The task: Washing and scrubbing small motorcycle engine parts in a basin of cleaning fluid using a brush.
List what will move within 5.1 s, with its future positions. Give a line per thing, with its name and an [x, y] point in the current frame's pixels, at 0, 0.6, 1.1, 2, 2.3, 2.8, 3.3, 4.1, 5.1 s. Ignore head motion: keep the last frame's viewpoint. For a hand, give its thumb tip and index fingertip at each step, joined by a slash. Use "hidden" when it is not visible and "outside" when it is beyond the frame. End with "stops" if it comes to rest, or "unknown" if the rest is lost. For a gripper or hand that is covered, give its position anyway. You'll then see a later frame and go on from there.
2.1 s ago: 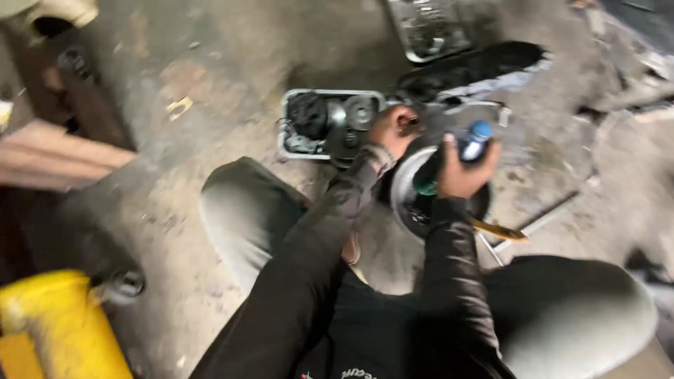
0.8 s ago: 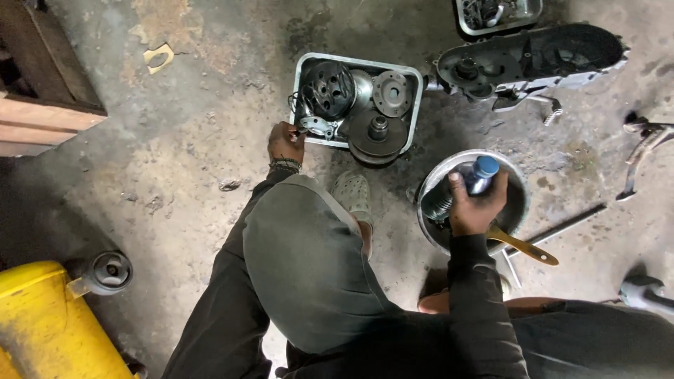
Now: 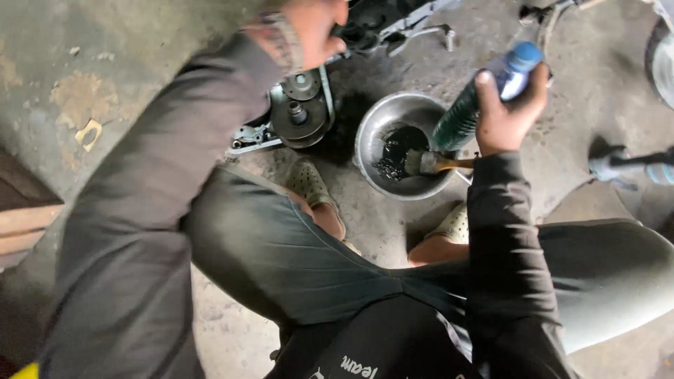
plastic bottle with blue cap and green liquid: [487, 99] [558, 116] [499, 119] [497, 127] stops
paintbrush with yellow handle: [442, 163] [442, 163] [442, 163] [442, 163] [448, 165] [434, 159] [455, 152] [437, 150] [447, 146]
small dark metal engine part: hidden hidden hidden [396, 130] [393, 142] [384, 143] [397, 148] [395, 145] [392, 141]
left hand: [343, 43]/[338, 20] [402, 166]/[403, 144] [400, 146]/[398, 136] [402, 128]/[399, 128] [395, 143]/[395, 141] [387, 143]/[391, 141] [399, 143]/[399, 143] [391, 135]/[384, 143] [389, 132]/[391, 136]
right hand: [483, 73]/[506, 70] [553, 88]/[591, 92] [486, 120]/[515, 110] [449, 163]/[457, 177] [467, 156]/[483, 157] [423, 157]/[433, 164] [447, 146]/[449, 148] [420, 147]/[430, 146] [435, 140]/[444, 135]

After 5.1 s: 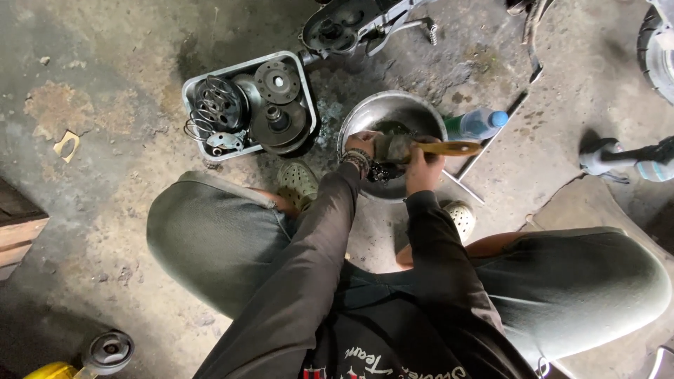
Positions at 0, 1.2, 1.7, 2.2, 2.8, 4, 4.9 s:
left hand: [369, 133]/[371, 136] [364, 142]/[390, 131] [381, 146]/[380, 139] [382, 132]/[376, 141] [376, 129]/[385, 133] [381, 138]/[386, 137] [378, 136]/[377, 135]

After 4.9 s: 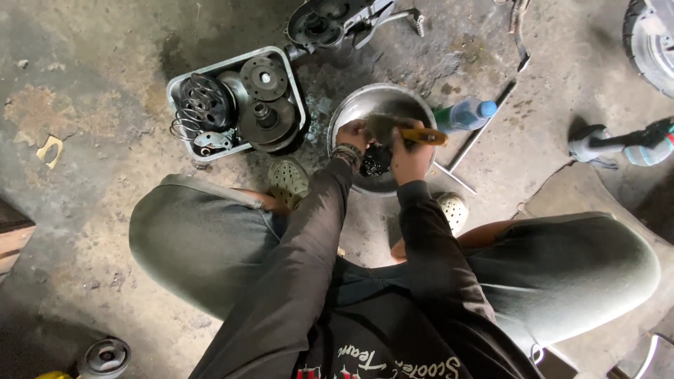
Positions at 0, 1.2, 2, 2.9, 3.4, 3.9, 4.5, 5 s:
paintbrush with yellow handle: [411, 134] [418, 136] [420, 140] [439, 130] [438, 130] [424, 129] [416, 131] [428, 133]
left hand: [370, 129]/[369, 128] [368, 127]/[358, 125] [365, 124]/[367, 114] [376, 120]/[369, 120] [373, 119]/[375, 117] [365, 117]/[371, 114] [361, 124]/[366, 127] [370, 141]/[360, 149]
right hand: [393, 130]/[403, 123] [401, 126]/[411, 112] [400, 135]/[407, 120] [415, 124]/[423, 108] [415, 125]/[424, 114] [408, 124]/[416, 112] [403, 125]/[413, 112] [414, 127]/[422, 116]

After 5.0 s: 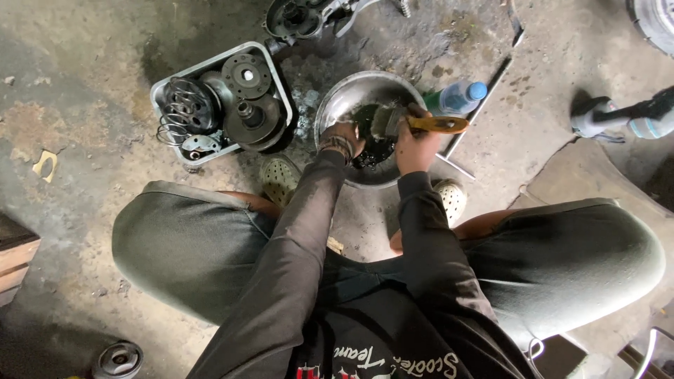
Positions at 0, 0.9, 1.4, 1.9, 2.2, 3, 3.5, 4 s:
paintbrush with yellow handle: [417, 123] [404, 136] [399, 136] [393, 131] [391, 131] [410, 125] [393, 127] [401, 126]
left hand: [362, 134]/[352, 143] [365, 148]/[355, 153] [357, 122]/[362, 117] [361, 124]/[359, 120] [359, 123]/[358, 120] [363, 125]/[361, 123] [357, 116]/[356, 115] [356, 114]/[355, 117]
right hand: [402, 119]/[410, 106] [394, 132]/[403, 122] [387, 135]/[396, 131] [381, 126]/[387, 110] [374, 128]/[384, 113] [397, 116]/[401, 103] [382, 124]/[391, 109] [389, 117]/[397, 106]

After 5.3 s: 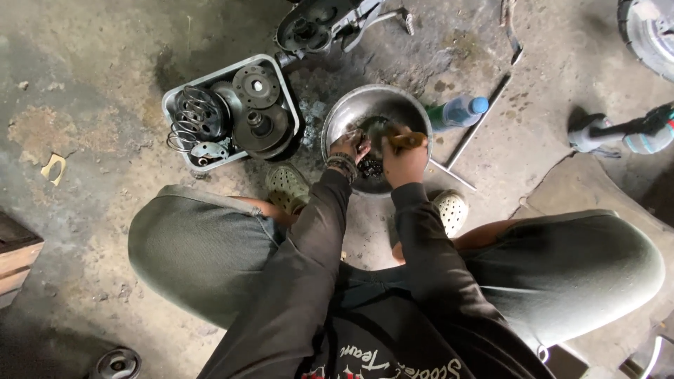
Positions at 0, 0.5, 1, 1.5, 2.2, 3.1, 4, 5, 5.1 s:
paintbrush with yellow handle: [396, 139] [388, 144] [393, 140] [406, 163] [419, 145] [415, 140] [412, 153] [401, 151] [409, 145]
small dark metal engine part: [358, 139] [356, 139] [355, 138] [359, 137] [348, 122] hidden hidden [368, 148] [367, 146]
left hand: [359, 137]/[356, 134] [351, 136]/[351, 130] [351, 138]/[354, 127] [356, 127]/[363, 123] [340, 122]/[349, 119] [379, 173]/[381, 159] [378, 170]/[374, 167] [368, 137]/[370, 141] [368, 134]/[370, 136]
right hand: [379, 143]/[390, 142] [375, 147]/[384, 140] [378, 139]/[389, 129] [423, 147]/[431, 158] [433, 129]/[438, 125] [409, 132]/[415, 135] [401, 150]/[409, 144] [389, 149]/[398, 147] [398, 141]/[406, 136]

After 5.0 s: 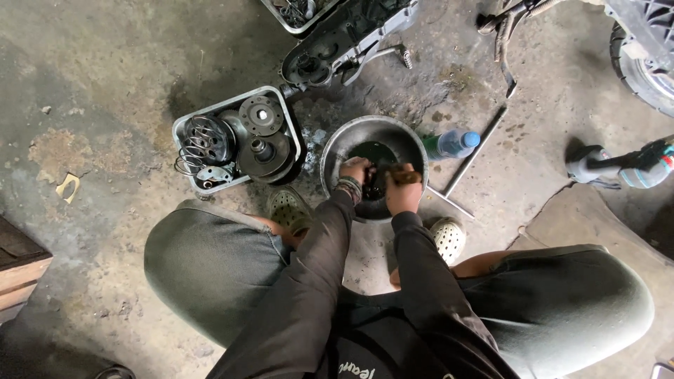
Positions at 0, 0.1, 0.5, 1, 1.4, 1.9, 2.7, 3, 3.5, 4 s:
paintbrush with yellow handle: [399, 176] [407, 170] [400, 174] [399, 176] [408, 174] [405, 178] [417, 175] [414, 172] [403, 174] [388, 176]
left hand: [369, 160]/[370, 163] [368, 157]/[370, 158] [370, 164]/[368, 168] [371, 164]/[363, 171] [365, 171]/[359, 168] [360, 158]/[359, 158] [361, 165]/[364, 160] [365, 167]/[371, 162] [360, 158]/[361, 153] [361, 159]/[364, 147]
right hand: [387, 173]/[396, 172] [395, 167]/[404, 162] [393, 168]/[394, 160] [390, 172]/[391, 164] [393, 166]/[398, 158] [386, 174]/[391, 167] [399, 164]/[404, 160] [405, 161]/[411, 156] [393, 162]/[396, 156] [378, 167]/[382, 161]

